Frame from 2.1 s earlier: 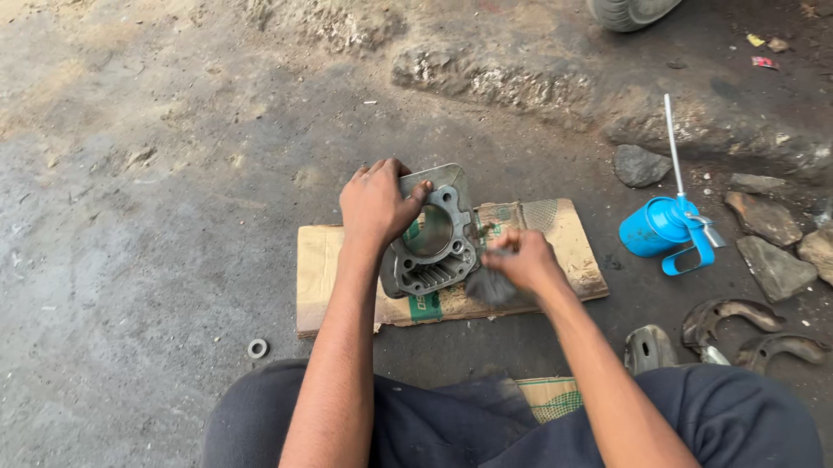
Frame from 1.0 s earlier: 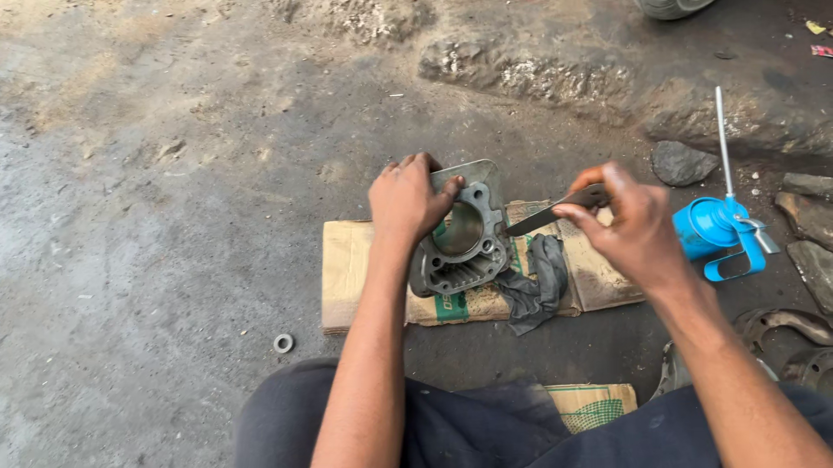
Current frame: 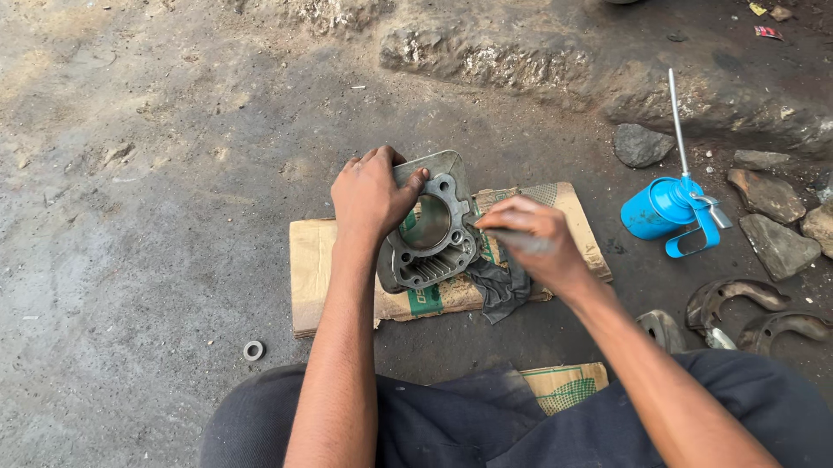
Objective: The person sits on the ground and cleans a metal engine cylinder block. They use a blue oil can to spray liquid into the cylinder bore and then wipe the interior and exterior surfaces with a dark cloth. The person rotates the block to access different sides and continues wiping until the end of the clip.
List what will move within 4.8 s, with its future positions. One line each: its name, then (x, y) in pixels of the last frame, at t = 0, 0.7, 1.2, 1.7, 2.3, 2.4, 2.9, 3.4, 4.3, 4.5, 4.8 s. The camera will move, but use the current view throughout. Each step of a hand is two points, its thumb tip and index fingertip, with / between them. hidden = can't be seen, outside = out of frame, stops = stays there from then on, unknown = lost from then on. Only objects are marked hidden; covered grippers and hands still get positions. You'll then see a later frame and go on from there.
flat metal scraper blade: (512, 237) (512, 234) (517, 238) (515, 242) (554, 193) (561, 190) (506, 226) (507, 218) (494, 216) (508, 187) (496, 209)
left hand: (425, 174)/(394, 167) (428, 179)/(397, 169) (425, 178)/(395, 169) (416, 206)/(409, 161) (404, 201)/(408, 152) (404, 201)/(409, 152) (405, 203)/(410, 153) stops
right hand: (490, 235)/(480, 225) (475, 219)/(474, 219) (481, 240)/(481, 236) (476, 232)/(479, 232) (496, 230)/(500, 216) (500, 228)/(502, 206) (479, 234)/(473, 227) (478, 230)/(476, 220) (465, 239)/(474, 236) (470, 227)/(488, 234) (466, 243)/(475, 242)

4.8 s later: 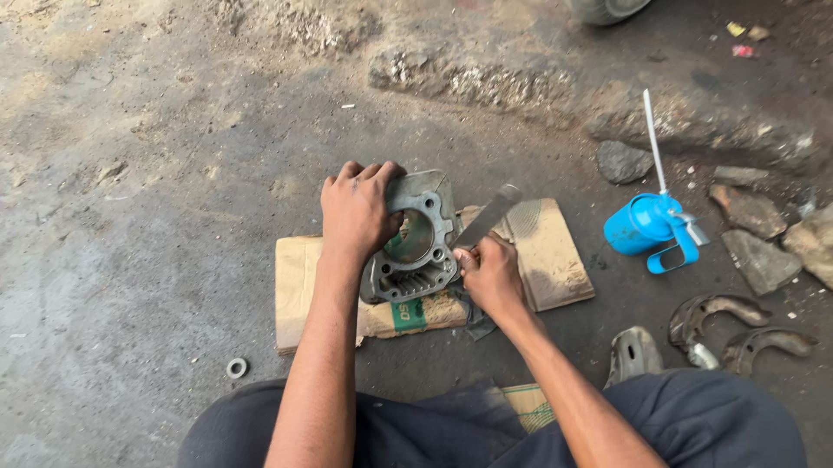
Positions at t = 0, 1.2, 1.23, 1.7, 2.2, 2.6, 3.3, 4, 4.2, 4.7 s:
metal engine cylinder block: (409, 238) (415, 237) (415, 236) (411, 239) (411, 234) (413, 229) (408, 224) stops
dark grey cloth: (476, 319) (457, 253) (457, 254) (463, 278) (468, 269) (470, 248) (465, 257) (471, 246) (465, 275) (452, 268)
flat metal scraper blade: (487, 218) (551, 242) stops
left hand: (398, 214)/(398, 170) (398, 215)/(401, 174) (398, 215)/(400, 175) (397, 215)/(395, 175) (395, 211)/(393, 169) (395, 210)/(391, 168) (384, 206)/(368, 157) stops
right hand: (458, 252)/(467, 251) (454, 249)/(466, 242) (456, 254)/(468, 247) (469, 274)/(474, 262) (462, 264)/(462, 251) (460, 240)/(461, 228) (477, 268)/(472, 252) (452, 256)/(472, 216) (469, 275)/(469, 254) (432, 303)/(429, 266)

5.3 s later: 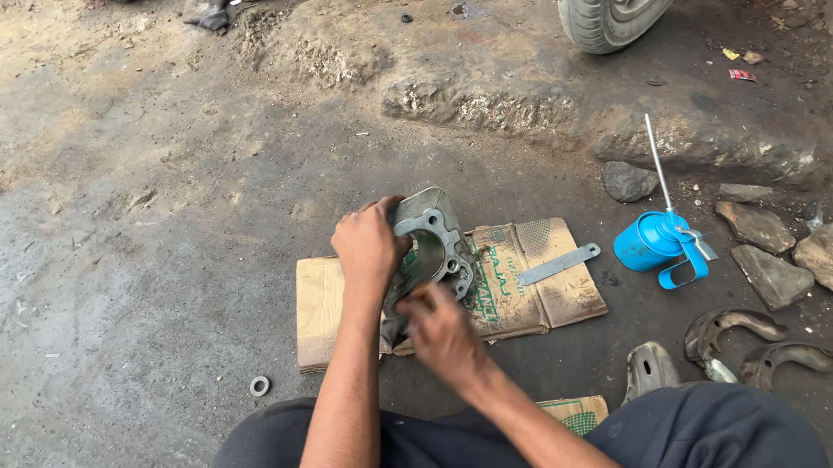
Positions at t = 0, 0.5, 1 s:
dark grey cloth: (401, 322) (410, 313) (442, 297)
left hand: (404, 238)/(399, 197) (404, 241)/(399, 199) (412, 205)/(389, 178)
right hand: (413, 320)/(404, 302) (424, 313)/(414, 286) (441, 291)/(427, 272)

